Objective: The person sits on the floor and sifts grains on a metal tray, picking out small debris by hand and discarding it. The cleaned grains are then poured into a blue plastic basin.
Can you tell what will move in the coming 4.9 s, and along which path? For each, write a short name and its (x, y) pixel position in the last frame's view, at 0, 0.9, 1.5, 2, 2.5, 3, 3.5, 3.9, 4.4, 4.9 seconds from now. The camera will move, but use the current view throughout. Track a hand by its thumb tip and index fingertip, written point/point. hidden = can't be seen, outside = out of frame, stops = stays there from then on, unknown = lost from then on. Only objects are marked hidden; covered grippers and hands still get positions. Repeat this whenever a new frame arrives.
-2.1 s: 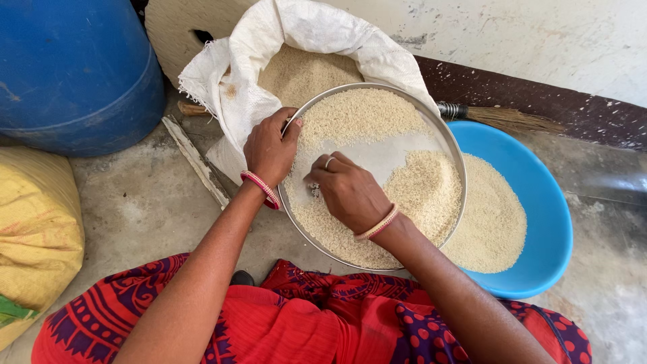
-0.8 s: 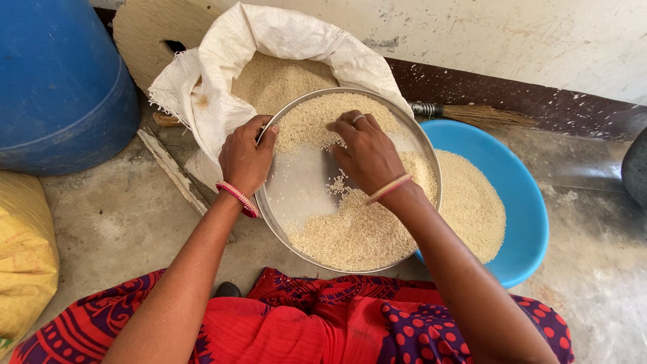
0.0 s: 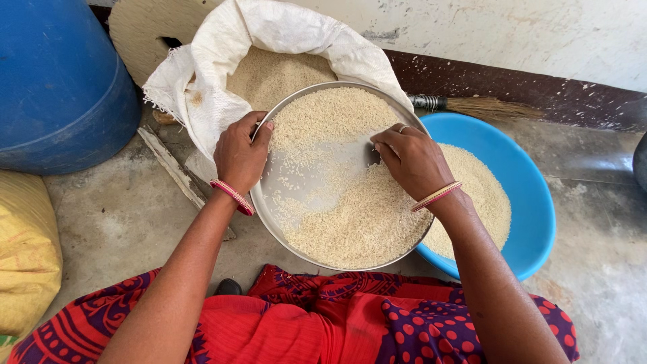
right hand: (378, 144)/(375, 141) (307, 194)/(304, 200) (290, 161)/(285, 155) (341, 154)/(335, 150) (320, 185)/(308, 173) (314, 184)/(306, 174) (292, 173)/(301, 169) (299, 196)/(304, 196) (357, 191)/(348, 191) (326, 178)/(319, 181)

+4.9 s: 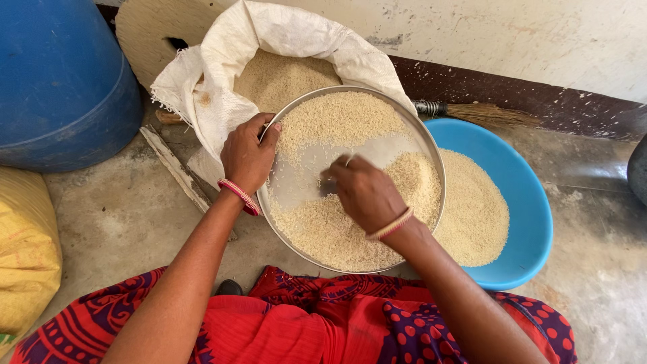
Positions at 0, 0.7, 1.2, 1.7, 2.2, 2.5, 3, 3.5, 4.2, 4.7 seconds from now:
round metal tray of rice grains: (351, 180) (353, 181) (352, 180) (351, 177) (354, 169) (359, 173) (355, 173) (335, 173) stops
left hand: (277, 126)/(277, 124) (278, 124)/(275, 120) (280, 124)/(278, 121) (281, 123)/(279, 120) (283, 121)/(280, 115) (286, 123)/(283, 119) (280, 127)/(276, 129) (261, 124)/(258, 118) stops
right hand: (331, 178)/(324, 181) (302, 160)/(293, 151) (368, 158)/(367, 155) (365, 167)/(357, 156) (373, 165)/(354, 152) (377, 154)/(358, 151) (378, 147)/(358, 144) (355, 139)/(341, 135) (354, 122)/(343, 113) (351, 116)/(340, 106)

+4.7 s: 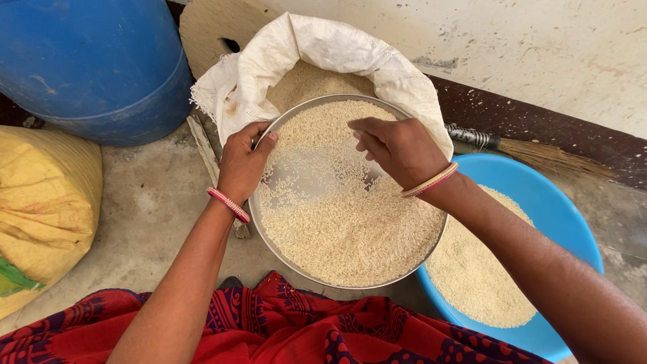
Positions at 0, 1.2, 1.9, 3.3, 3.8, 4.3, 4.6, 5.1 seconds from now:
right hand: (365, 140)/(357, 128) (344, 180)/(346, 174) (350, 150)/(346, 152) (357, 170)/(362, 167) (358, 169)/(368, 166) (367, 151)/(370, 165) (296, 261)/(296, 265) (363, 166)/(353, 155)

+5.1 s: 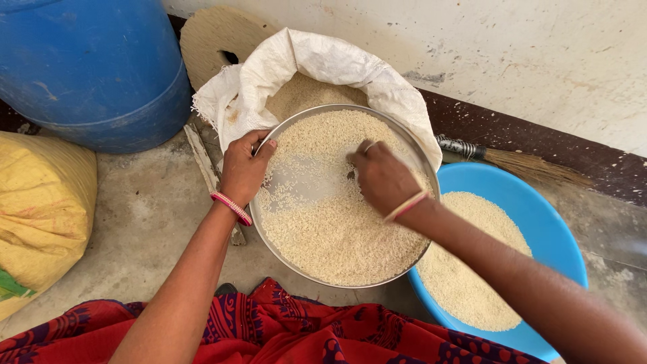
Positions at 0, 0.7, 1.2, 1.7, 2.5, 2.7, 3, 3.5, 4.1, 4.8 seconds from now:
right hand: (359, 170)/(349, 159) (326, 166)/(319, 152) (377, 137)/(367, 127) (384, 139)/(375, 134) (297, 192)/(294, 189) (314, 155)/(303, 137) (347, 146)/(340, 146) (372, 131)/(372, 131) (364, 174)/(337, 168) (366, 168)/(339, 165)

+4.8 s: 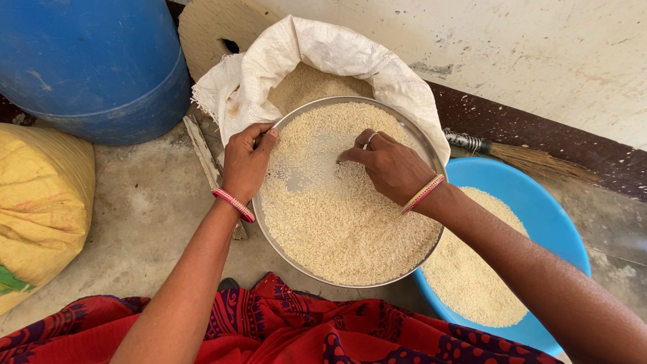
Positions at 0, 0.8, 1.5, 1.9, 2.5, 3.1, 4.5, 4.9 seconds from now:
right hand: (368, 162)/(341, 159) (340, 159)/(346, 159) (244, 262)/(255, 246) (301, 187)/(291, 185) (335, 173)/(321, 170) (335, 172)/(316, 169) (318, 169)/(306, 163) (328, 174)/(306, 172)

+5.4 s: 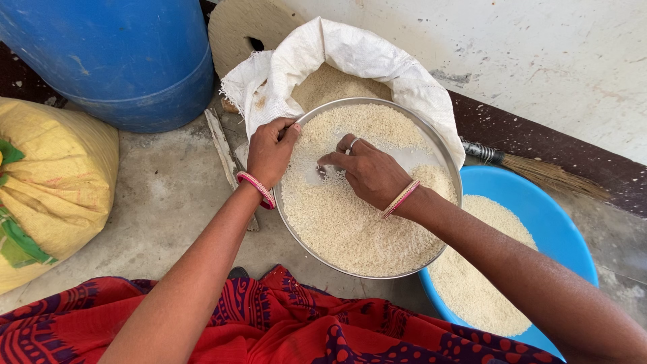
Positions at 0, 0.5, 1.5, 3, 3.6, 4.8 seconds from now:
right hand: (348, 167)/(322, 163) (347, 175)/(325, 167) (350, 162)/(336, 154) (382, 146)/(371, 148) (351, 168)/(355, 167) (322, 156)/(321, 149)

